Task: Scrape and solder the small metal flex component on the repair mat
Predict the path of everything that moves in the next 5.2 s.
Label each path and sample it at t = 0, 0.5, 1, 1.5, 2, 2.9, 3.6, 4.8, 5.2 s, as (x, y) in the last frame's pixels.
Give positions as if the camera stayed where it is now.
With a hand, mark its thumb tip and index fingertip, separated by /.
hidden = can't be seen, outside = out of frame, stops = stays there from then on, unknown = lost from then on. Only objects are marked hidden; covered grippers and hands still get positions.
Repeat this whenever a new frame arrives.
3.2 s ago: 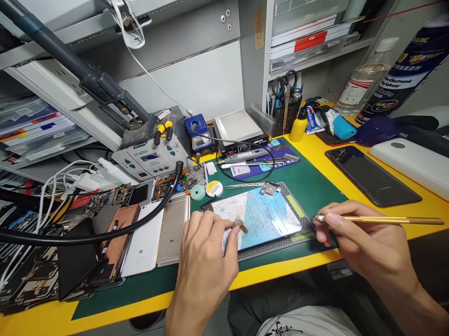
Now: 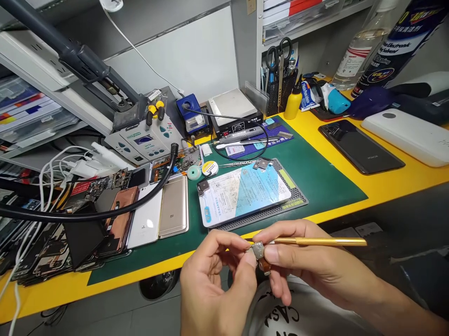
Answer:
gold-handled craft knife: (305, 242) (298, 238) (300, 234) (303, 233) (315, 229) (358, 187) (355, 188) (352, 195) (354, 187)
small metal flex component: (259, 253) (259, 253) (259, 248) (260, 245) (255, 236) (244, 191) stops
left hand: (252, 250)/(249, 255) (251, 247)/(251, 253) (243, 248)/(251, 246) (237, 251)/(249, 245) (237, 243)/(246, 238) (235, 203)/(240, 194) (240, 200)/(242, 190) (241, 207)/(245, 193) (259, 213)/(251, 192)
right hand: (264, 253)/(254, 244) (263, 251)/(255, 246) (265, 245)/(258, 239) (265, 241)/(259, 237) (275, 229)/(265, 232) (307, 175)/(302, 178) (301, 175)/(298, 177) (304, 180)/(297, 178) (307, 181)/(292, 176)

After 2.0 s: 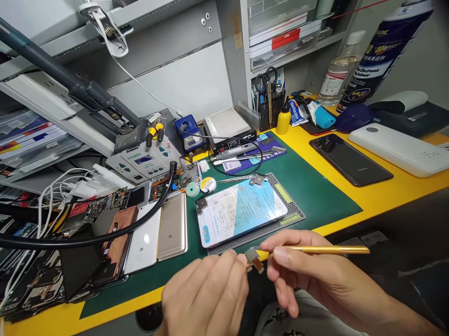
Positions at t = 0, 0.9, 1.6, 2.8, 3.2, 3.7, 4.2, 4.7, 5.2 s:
gold-handled craft knife: (309, 249) (347, 204) (344, 205) (343, 211) (343, 204) (294, 227) (287, 226) (286, 229) (282, 232)
small metal flex component: (253, 258) (241, 209) stops
left hand: (235, 266)/(243, 261) (232, 222)/(237, 212) (237, 219)/(239, 208) (238, 226)/(241, 211) (257, 231)/(248, 209) (257, 229)/(246, 209) (255, 230)/(247, 213) (252, 228)/(247, 213) (249, 228)/(246, 212)
right hand: (270, 251)/(261, 253) (299, 192)/(295, 194) (294, 192)/(292, 193) (298, 196)/(291, 194) (300, 197)/(286, 192) (262, 216)/(250, 210) (261, 217)/(246, 213) (263, 220)/(246, 214) (266, 222)/(246, 214)

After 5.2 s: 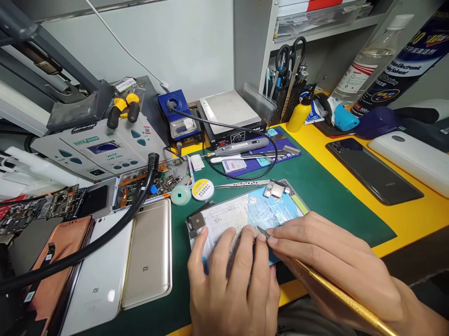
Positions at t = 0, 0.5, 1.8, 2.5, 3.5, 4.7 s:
gold-handled craft knife: (335, 290) (334, 287) (369, 286) (350, 318) (342, 320) (344, 314)
right hand: (296, 260)/(271, 250) (295, 260)/(274, 253) (295, 251)/(282, 248) (310, 276)/(277, 259) (311, 279)/(271, 254) (304, 274)/(271, 251)

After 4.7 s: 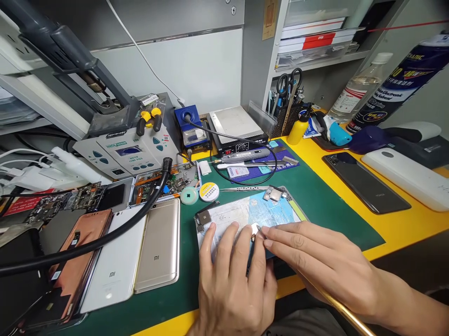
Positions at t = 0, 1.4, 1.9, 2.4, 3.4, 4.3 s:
gold-handled craft knife: (326, 295) (333, 221) (336, 265) (339, 280) (331, 293) (322, 290)
right hand: (296, 264)/(268, 244) (281, 225)/(279, 222) (291, 246)/(280, 244) (294, 254)/(281, 254) (294, 257)/(276, 251) (293, 258)/(273, 248)

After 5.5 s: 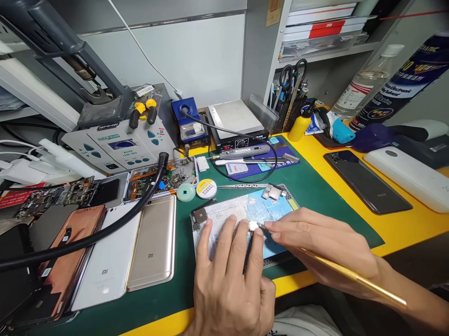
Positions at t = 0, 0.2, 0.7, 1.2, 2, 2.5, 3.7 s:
gold-handled craft knife: (330, 263) (328, 254) (327, 265) (323, 235) (329, 267) (326, 288) (322, 282)
right hand: (288, 241)/(273, 241) (288, 240)/(273, 240) (288, 243)/(272, 241) (287, 234)/(273, 235) (288, 248)/(274, 244) (286, 253)/(270, 245) (283, 245)/(268, 240)

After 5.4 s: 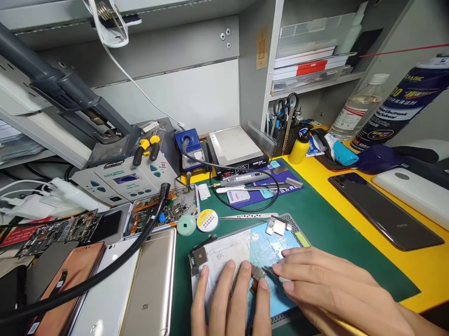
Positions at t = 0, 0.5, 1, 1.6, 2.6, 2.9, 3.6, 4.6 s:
gold-handled craft knife: (337, 320) (323, 303) (331, 304) (325, 313) (330, 326) (350, 312) (377, 294) (429, 320)
small metal flex component: (257, 273) hidden hidden (260, 272) (259, 271) (253, 274) (246, 273) hidden
right hand: (304, 294)/(285, 293) (294, 286)/(286, 287) (297, 284)/(286, 287) (296, 299)/(286, 302) (294, 297)/(278, 296) (310, 282)/(291, 288) (311, 266)/(304, 264) (328, 267)/(326, 273)

